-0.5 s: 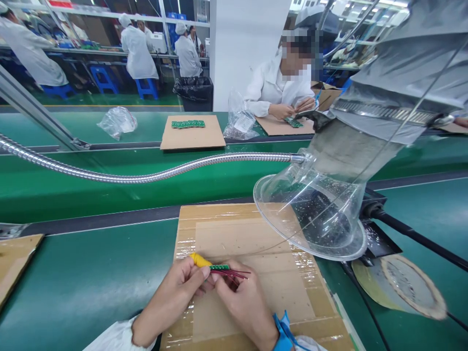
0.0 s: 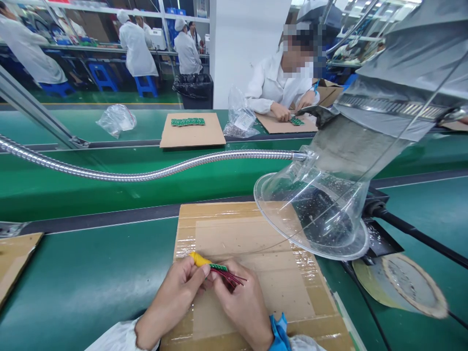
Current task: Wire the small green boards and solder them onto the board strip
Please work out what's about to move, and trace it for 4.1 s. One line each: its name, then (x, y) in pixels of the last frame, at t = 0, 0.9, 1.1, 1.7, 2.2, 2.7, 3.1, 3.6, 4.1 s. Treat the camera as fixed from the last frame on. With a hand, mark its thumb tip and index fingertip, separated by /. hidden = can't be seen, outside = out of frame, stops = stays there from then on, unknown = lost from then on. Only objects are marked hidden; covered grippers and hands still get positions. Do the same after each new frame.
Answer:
right hand: (216, 272)/(216, 284) (216, 275)/(212, 285) (217, 273)/(209, 285) (214, 275)/(224, 289) (216, 277)/(217, 292) (216, 278)/(219, 291) (210, 274)/(210, 292) (212, 278)/(214, 294) (210, 278)/(212, 297)

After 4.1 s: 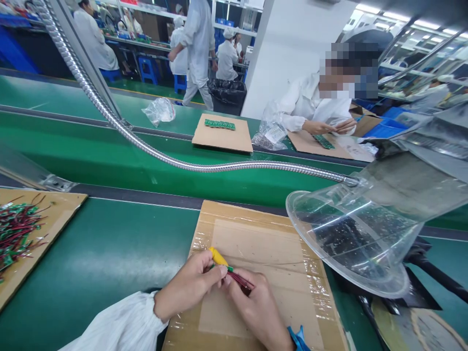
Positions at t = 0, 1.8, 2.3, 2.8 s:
yellow hand tool: (219, 257) (218, 256) (215, 253) (197, 251)
small green boards with red and black wires: (237, 277) (223, 274) (223, 271) (196, 264)
left hand: (233, 266)/(223, 275) (228, 264)/(226, 269) outside (210, 239)/(208, 257)

